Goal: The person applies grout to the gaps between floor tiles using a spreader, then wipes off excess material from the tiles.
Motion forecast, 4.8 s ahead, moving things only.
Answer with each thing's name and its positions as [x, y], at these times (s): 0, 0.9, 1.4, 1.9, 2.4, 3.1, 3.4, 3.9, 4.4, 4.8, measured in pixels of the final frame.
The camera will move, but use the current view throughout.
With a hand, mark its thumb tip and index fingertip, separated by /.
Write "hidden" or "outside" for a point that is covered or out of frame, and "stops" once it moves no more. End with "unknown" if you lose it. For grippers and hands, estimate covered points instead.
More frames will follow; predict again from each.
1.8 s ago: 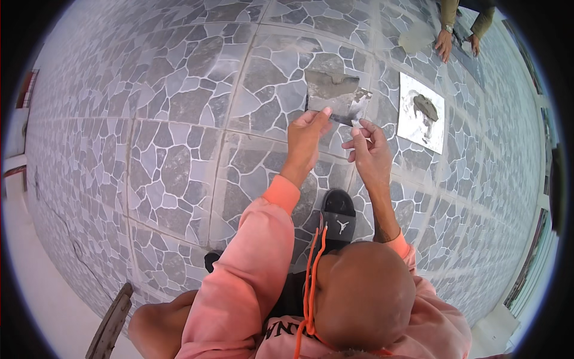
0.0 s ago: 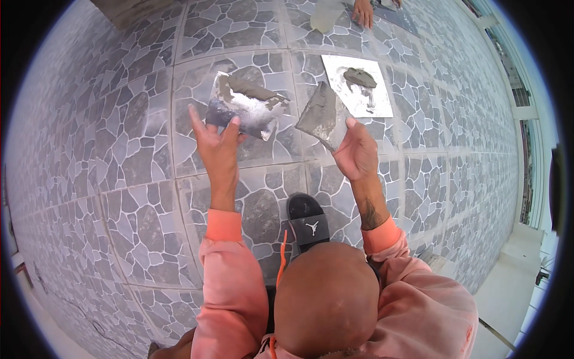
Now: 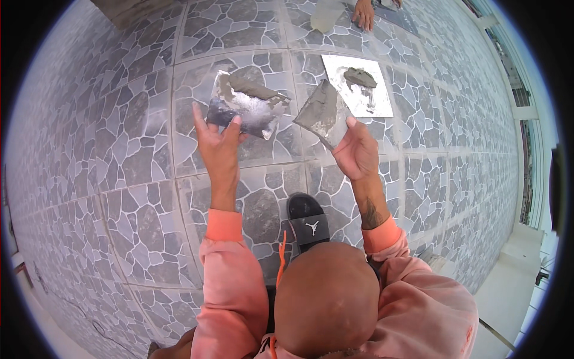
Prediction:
thin metal scraper plate: [248, 104] [299, 106] [304, 142] [239, 91] [297, 42] [341, 59] [322, 70] [338, 63] [359, 62] [368, 66]
pink rubber grout spreader: [323, 115] [318, 117] [324, 107] [325, 61] [331, 32] [432, 93] [393, 85] [406, 73] [424, 76] [407, 65]
left hand: [237, 119]/[203, 106] [272, 134]/[285, 110] [264, 153]/[292, 135] [228, 90]/[223, 84] [285, 32]/[293, 30] [331, 45]/[333, 43] [314, 57]/[313, 55] [334, 52]/[330, 51] [355, 50]/[351, 49] [365, 51]/[356, 50]
right hand: [353, 120]/[336, 103] [334, 115]/[324, 113] [351, 107]/[337, 100] [344, 69]/[331, 57] [351, 55]/[337, 20] [441, 105]/[432, 94] [404, 94]/[387, 85] [423, 75]/[398, 65] [444, 85]/[419, 74] [418, 81]/[408, 58]

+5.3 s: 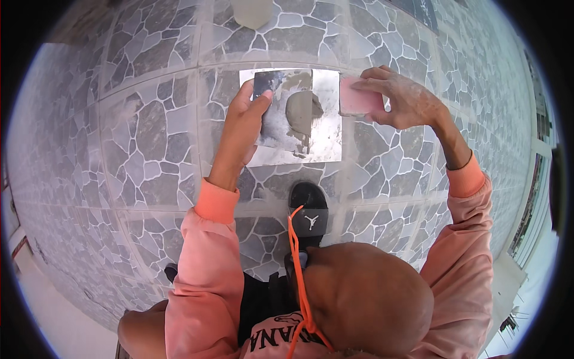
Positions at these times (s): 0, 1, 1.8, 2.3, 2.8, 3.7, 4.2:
thin metal scraper plate: [283, 109] [320, 167] [276, 145] [274, 144] [271, 139] [252, 137] [123, 121]
pink rubber grout spreader: [361, 95] [364, 27] [356, 53] [350, 30] [346, 16] [377, 68] [292, 153]
left hand: [275, 96]/[276, 80] [307, 158]/[305, 146] [263, 139]/[260, 125] [261, 139]/[257, 125] [260, 133]/[257, 120] [236, 133]/[235, 121] [97, 121]/[105, 106]
right hand: [378, 114]/[361, 84] [376, 36]/[361, 25] [376, 61]/[358, 47] [361, 35]/[356, 24] [358, 20]/[355, 15] [394, 63]/[375, 69] [323, 146]/[282, 135]

